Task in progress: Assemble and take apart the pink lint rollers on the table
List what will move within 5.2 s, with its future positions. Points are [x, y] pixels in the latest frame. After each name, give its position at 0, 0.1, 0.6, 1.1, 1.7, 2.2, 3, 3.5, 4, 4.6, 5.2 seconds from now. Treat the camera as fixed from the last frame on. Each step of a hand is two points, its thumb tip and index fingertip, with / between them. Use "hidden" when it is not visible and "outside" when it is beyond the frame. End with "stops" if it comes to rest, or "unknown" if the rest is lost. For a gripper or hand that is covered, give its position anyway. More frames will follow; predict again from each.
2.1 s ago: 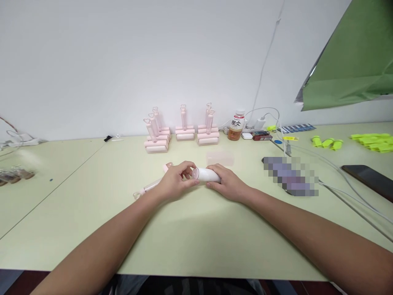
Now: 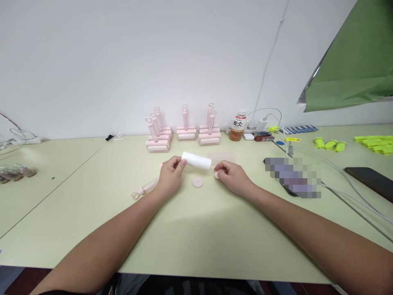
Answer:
white lint roll: [196, 161] [196, 161] [196, 159] [245, 144] [239, 152] stops
round pink end cap: [198, 182] [198, 182] [198, 182] [218, 182] [228, 172] [224, 169] [218, 170] [213, 170] stops
round pink end cap: [217, 175] [217, 175] hidden hidden hidden hidden hidden hidden [225, 170] stops
pink lint roller frame: [170, 174] [170, 174] [170, 174] [170, 174] [170, 174] [170, 174] [170, 174] [169, 175] [206, 192] [208, 201] [204, 200]
translucent pink handle tube: [150, 186] [150, 186] [150, 186] [150, 186] [150, 186] [150, 186] [150, 186] [158, 178] hidden hidden hidden
left hand: [186, 161]/[185, 167] [186, 160]/[185, 166] [185, 158]/[185, 166] [227, 206]/[218, 179] [243, 195]/[227, 172] [234, 189]/[223, 172] [228, 184]/[223, 170] [161, 177]/[157, 174] [197, 194]/[199, 188] [207, 211]/[203, 202] [198, 198]/[188, 196]
right hand: [217, 174]/[215, 172] [218, 177]/[214, 175] [209, 179]/[207, 171] [240, 144]/[251, 132] [234, 151]/[237, 140] [233, 155]/[236, 139] [233, 155]/[238, 137] [219, 169]/[213, 169] [208, 182]/[200, 181] [205, 199]/[209, 213] [202, 198]/[215, 201]

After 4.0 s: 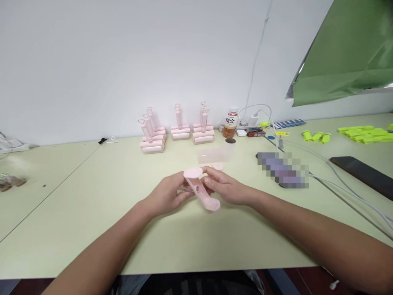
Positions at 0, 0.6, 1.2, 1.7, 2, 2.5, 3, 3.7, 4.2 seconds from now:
pink lint roller frame: [201, 189] [204, 198] [200, 197] [207, 185] [210, 163] [213, 160] [213, 161] [216, 167] [216, 168]
left hand: [192, 192]/[194, 186] [203, 208]/[199, 199] [194, 196]/[184, 194] [199, 199]/[199, 194] [193, 179]/[193, 177] [201, 171]/[200, 170] [201, 170]/[200, 170] [204, 175]/[202, 176] [207, 173]/[202, 174]
right hand: [203, 179]/[195, 179] [201, 196]/[205, 210] [198, 196]/[211, 197] [208, 182]/[217, 185] [200, 203]/[207, 201] [196, 191]/[202, 167] [197, 209]/[199, 176] [196, 215]/[198, 179] [196, 212]/[202, 182]

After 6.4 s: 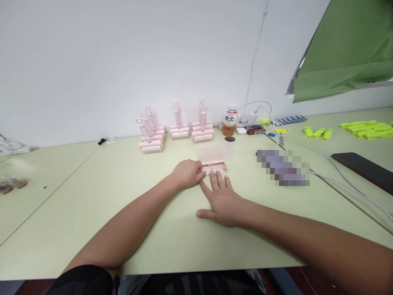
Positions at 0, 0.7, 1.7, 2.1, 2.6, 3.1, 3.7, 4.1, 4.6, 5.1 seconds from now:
round pink end cap: [219, 171] [217, 170] [217, 169] [218, 168] [219, 168] [218, 165] stops
pink lint roller frame: [213, 166] [213, 165] [211, 165] [211, 164] [213, 164] [213, 161] stops
left hand: [204, 172]/[199, 173] [204, 170]/[198, 173] [206, 171]/[199, 174] [206, 170]/[200, 172] [206, 170]/[200, 171] [205, 169]/[199, 170] [206, 169]/[199, 169] [204, 167]/[198, 168] [205, 168]/[200, 163] [196, 143]/[193, 150]
right hand: [194, 214]/[200, 180] [210, 195]/[217, 187] [218, 168]/[221, 170] [219, 170]/[221, 172] [221, 169]/[226, 166] [221, 166]/[226, 167] [219, 166]/[228, 166] [219, 166]/[227, 166] [220, 165]/[229, 166] [205, 174]/[208, 182]

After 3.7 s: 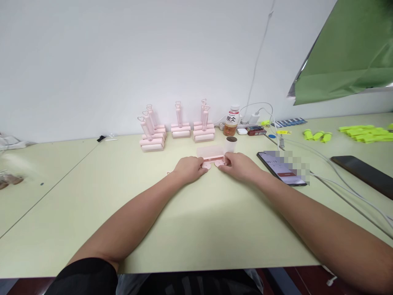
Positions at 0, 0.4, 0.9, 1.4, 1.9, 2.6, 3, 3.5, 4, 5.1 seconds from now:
translucent pink handle tube: hidden hidden hidden [203, 162] [184, 170] [208, 185] [234, 152] [230, 148] stops
pink heart-shaped handle plug: hidden hidden hidden [216, 177] [211, 187] hidden hidden hidden [246, 133] [235, 154]
left hand: [206, 169]/[200, 168] [205, 167]/[199, 167] [206, 168]/[201, 162] [200, 142]/[196, 149] [178, 154]/[180, 172] [217, 195]/[208, 185] [208, 186]/[206, 190] [208, 184]/[205, 191] [201, 179]/[199, 186] [210, 167]/[205, 151]
right hand: [220, 166]/[229, 166] [220, 166]/[228, 167] [221, 165]/[230, 167] [208, 173]/[210, 182] [205, 192]/[207, 191] [208, 194]/[214, 194] [230, 159]/[235, 164] [226, 154]/[227, 156] [242, 137]/[241, 135] [235, 159]/[232, 154]

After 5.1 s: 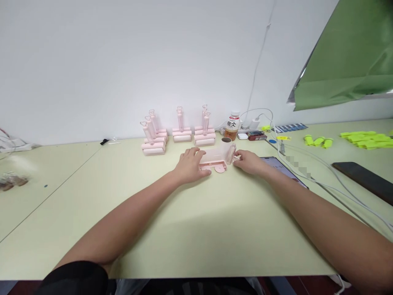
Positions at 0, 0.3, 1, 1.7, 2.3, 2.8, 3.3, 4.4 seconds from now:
pink lint roller frame with handle: [182, 130] [182, 130] [182, 130] [182, 130] [183, 130] [184, 125] [230, 161] [239, 157]
white lint roll: hidden hidden hidden [181, 138] [185, 139] [187, 140] [204, 159] [215, 158]
translucent roller cover: hidden hidden hidden hidden hidden [187, 143] [198, 159] [197, 155]
left hand: [210, 172]/[206, 155] [222, 172]/[215, 148] [201, 145]/[196, 133] [198, 146]/[195, 137] [182, 145]/[179, 136] [184, 144]/[180, 130] [215, 156]/[205, 136] [198, 153]/[195, 145]
right hand: [235, 164]/[233, 159] [234, 165]/[232, 155] [238, 158]/[239, 151] [242, 151]/[243, 148] [245, 151]/[244, 151] [230, 153]/[230, 146] [231, 158]/[215, 154] [237, 152]/[224, 151]

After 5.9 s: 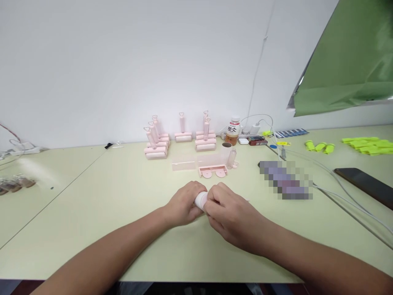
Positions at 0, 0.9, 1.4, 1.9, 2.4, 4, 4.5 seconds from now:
pink lint roller frame with handle: hidden [211, 189] [223, 199] [233, 195] stops
white lint roll: [201, 201] [189, 188] [189, 186] [194, 196] [196, 197] [188, 180] [189, 181]
round pink end cap: hidden [187, 181] [199, 181] [205, 194] [208, 197] [214, 179] [214, 179]
left hand: [206, 208]/[207, 201] [202, 199]/[197, 189] [195, 197]/[195, 182] [196, 208]/[202, 190] [197, 208]/[203, 192] unknown
right hand: [216, 212]/[212, 219] [209, 191]/[207, 179] [217, 182]/[220, 182] [209, 198]/[201, 188] [212, 199]/[203, 193] [196, 199]/[201, 210] [198, 200]/[200, 211]

